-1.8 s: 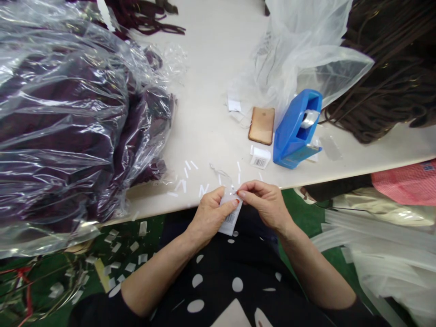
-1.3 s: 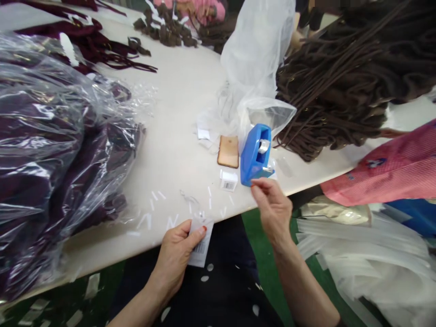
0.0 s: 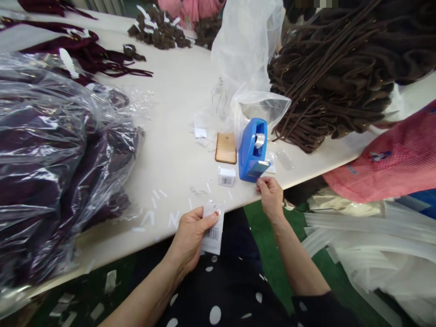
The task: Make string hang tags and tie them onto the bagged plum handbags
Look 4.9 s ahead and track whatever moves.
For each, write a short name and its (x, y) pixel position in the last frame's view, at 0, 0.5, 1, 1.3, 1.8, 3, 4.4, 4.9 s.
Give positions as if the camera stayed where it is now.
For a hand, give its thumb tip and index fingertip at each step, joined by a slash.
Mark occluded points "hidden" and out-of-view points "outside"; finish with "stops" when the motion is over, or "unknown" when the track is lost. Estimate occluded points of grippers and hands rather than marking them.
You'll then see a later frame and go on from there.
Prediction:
white hang tag with barcode and string: (213, 231) (208, 242) (198, 257) (195, 264) (193, 266) (194, 261) (197, 262) (198, 257)
left hand: (220, 216)/(220, 215) (225, 227)/(224, 226) (215, 242)/(219, 238) (215, 246)/(217, 244) (210, 248)/(213, 246) (210, 248)/(212, 245) (211, 248)/(215, 244) (209, 243)/(210, 243)
right hand: (260, 180)/(260, 183) (230, 226)/(231, 231) (221, 210)/(223, 210) (193, 206)/(198, 204) (202, 209)/(204, 208) (214, 238)/(219, 233) (214, 240)/(204, 234) (210, 243)/(207, 236)

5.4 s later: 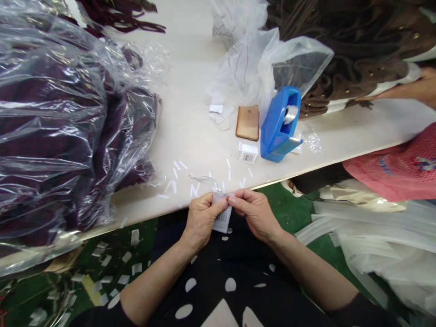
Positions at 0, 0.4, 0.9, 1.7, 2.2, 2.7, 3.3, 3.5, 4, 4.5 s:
white hang tag with barcode and string: (221, 213) (218, 214) (230, 211) (316, 133) (300, 142) stops
blank white hang tag with string: (217, 106) (217, 106) (217, 106) (217, 106) (217, 106) (217, 106) (217, 106) (217, 106) (212, 95) (224, 85)
left hand: (231, 200)/(229, 202) (226, 199)/(225, 200) (239, 194)/(233, 193) (266, 187)/(257, 183) (244, 149)/(238, 153) (230, 134)/(228, 147) (222, 129)/(225, 130) (222, 126)/(226, 129) (215, 44)/(212, 49) unknown
right hand: (229, 200)/(232, 202) (225, 196)/(231, 202) (240, 200)/(236, 202) (320, 131)/(325, 130) (301, 155)/(300, 151) (245, 156)/(248, 149) (248, 154)/(248, 144) (249, 154)/(250, 144) (247, 151)/(247, 146) (231, 106)/(243, 71)

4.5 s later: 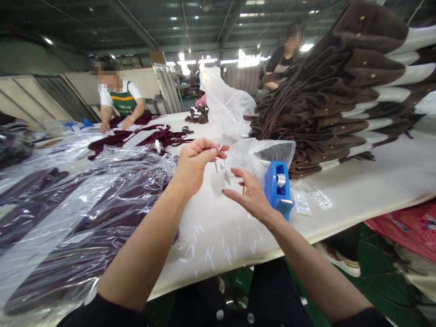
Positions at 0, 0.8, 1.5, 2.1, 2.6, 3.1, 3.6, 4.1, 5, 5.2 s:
blank white hang tag with string: (219, 183) (234, 181) (252, 168) (240, 188) (244, 200) (245, 207) (246, 216) (244, 229) (233, 225) (229, 221)
left hand: (218, 151)/(220, 151) (239, 146)/(239, 149) (258, 135)/(254, 138) (233, 154)/(237, 153) (214, 163)/(214, 160) (228, 180)/(226, 176) (236, 214)/(231, 208) (237, 215)/(232, 215) (240, 229)/(232, 201) (243, 228)/(244, 204)
right hand: (225, 190)/(231, 171) (233, 183)/(252, 157) (248, 166)/(256, 149) (243, 193)/(234, 167) (237, 203)/(231, 185) (231, 202)/(233, 201) (230, 206)/(232, 209) (234, 205)/(234, 205) (236, 171)/(241, 173) (231, 164)/(238, 166)

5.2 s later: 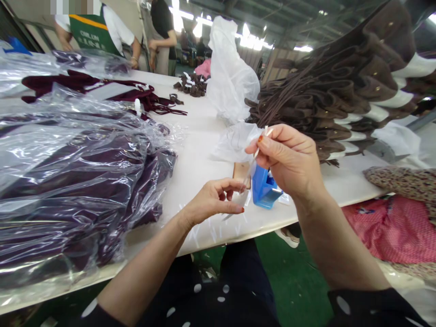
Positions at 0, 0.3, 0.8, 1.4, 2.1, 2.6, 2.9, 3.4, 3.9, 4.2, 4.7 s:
blank white hang tag with string: (236, 203) (234, 207) (224, 221) (207, 214) (205, 204) stops
white barcode sticker: (243, 199) (243, 199) (243, 199) (243, 199) (243, 199) (243, 199) (242, 196) (239, 202) (236, 242) (247, 241) (236, 236)
white sticker backing paper: (244, 194) (244, 194) (244, 194) (244, 194) (244, 194) (244, 194) (242, 193) (239, 200) (233, 235) (237, 250) (233, 243)
left hand: (245, 211)/(245, 187) (249, 209)/(253, 198) (238, 214)/(240, 218) (215, 219)/(218, 210) (214, 223)/(216, 218) (202, 213)/(209, 211) (200, 214)/(209, 213) (200, 212)/(207, 213) (238, 227)/(240, 207) (246, 250)/(243, 244) (241, 237)/(243, 239)
right hand: (260, 139)/(263, 144) (254, 130)/(258, 138) (229, 146)/(237, 151) (213, 162)/(215, 164) (204, 195)/(214, 199) (204, 195)/(211, 201) (235, 196)/(238, 191) (243, 202)/(245, 197) (243, 235)/(242, 222) (243, 231)/(239, 218) (238, 241)/(233, 227)

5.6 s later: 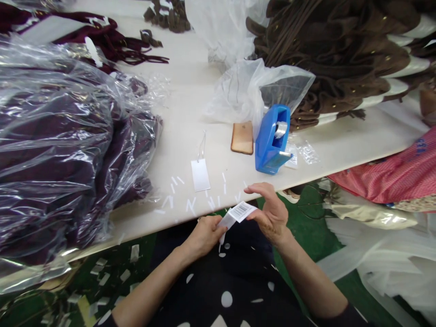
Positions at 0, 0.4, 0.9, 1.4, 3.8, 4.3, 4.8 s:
white barcode sticker: (242, 211) (237, 224) (229, 250) (215, 269) (202, 253) (199, 254) (199, 255)
white sticker backing paper: (228, 221) (240, 219) (222, 239) (208, 252) (79, 316) (93, 316) hidden
left hand: (231, 227)/(230, 231) (223, 235)/(223, 218) (236, 224)/(240, 220) (227, 231)/(221, 235) (58, 315)/(76, 308) (76, 314)/(82, 312) (68, 324)/(75, 322)
right hand: (247, 214)/(248, 190) (238, 226)/(246, 198) (230, 253)/(234, 206) (226, 271)/(224, 212) (215, 249)/(205, 211) (212, 249)/(202, 214) (212, 248)/(202, 216)

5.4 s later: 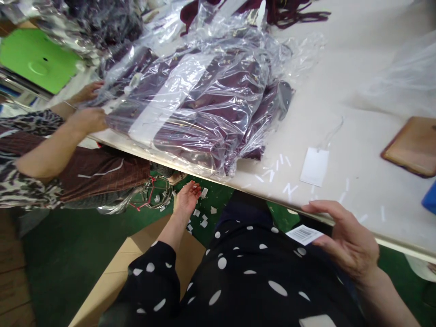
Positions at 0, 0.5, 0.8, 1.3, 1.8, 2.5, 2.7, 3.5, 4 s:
white barcode sticker: (304, 235) (301, 236) (303, 236) (305, 235) (306, 236) (313, 234) (310, 235) (303, 252) (312, 255)
left hand: (193, 183)/(193, 183) (197, 178)/(194, 178) (196, 179)/(193, 178) (198, 178)/(194, 177) (195, 174)/(192, 174) (196, 170)/(199, 172) (198, 171)/(201, 174) (266, 210)/(268, 208) (320, 243)/(314, 241)
right hand: (313, 238)/(311, 207) (310, 237)/(308, 208) (311, 237)/(309, 209) (313, 237)/(310, 211) (315, 236)/(311, 214) (324, 236)/(315, 220) (320, 237)/(314, 221) (316, 266)/(309, 202) (316, 258)/(308, 201)

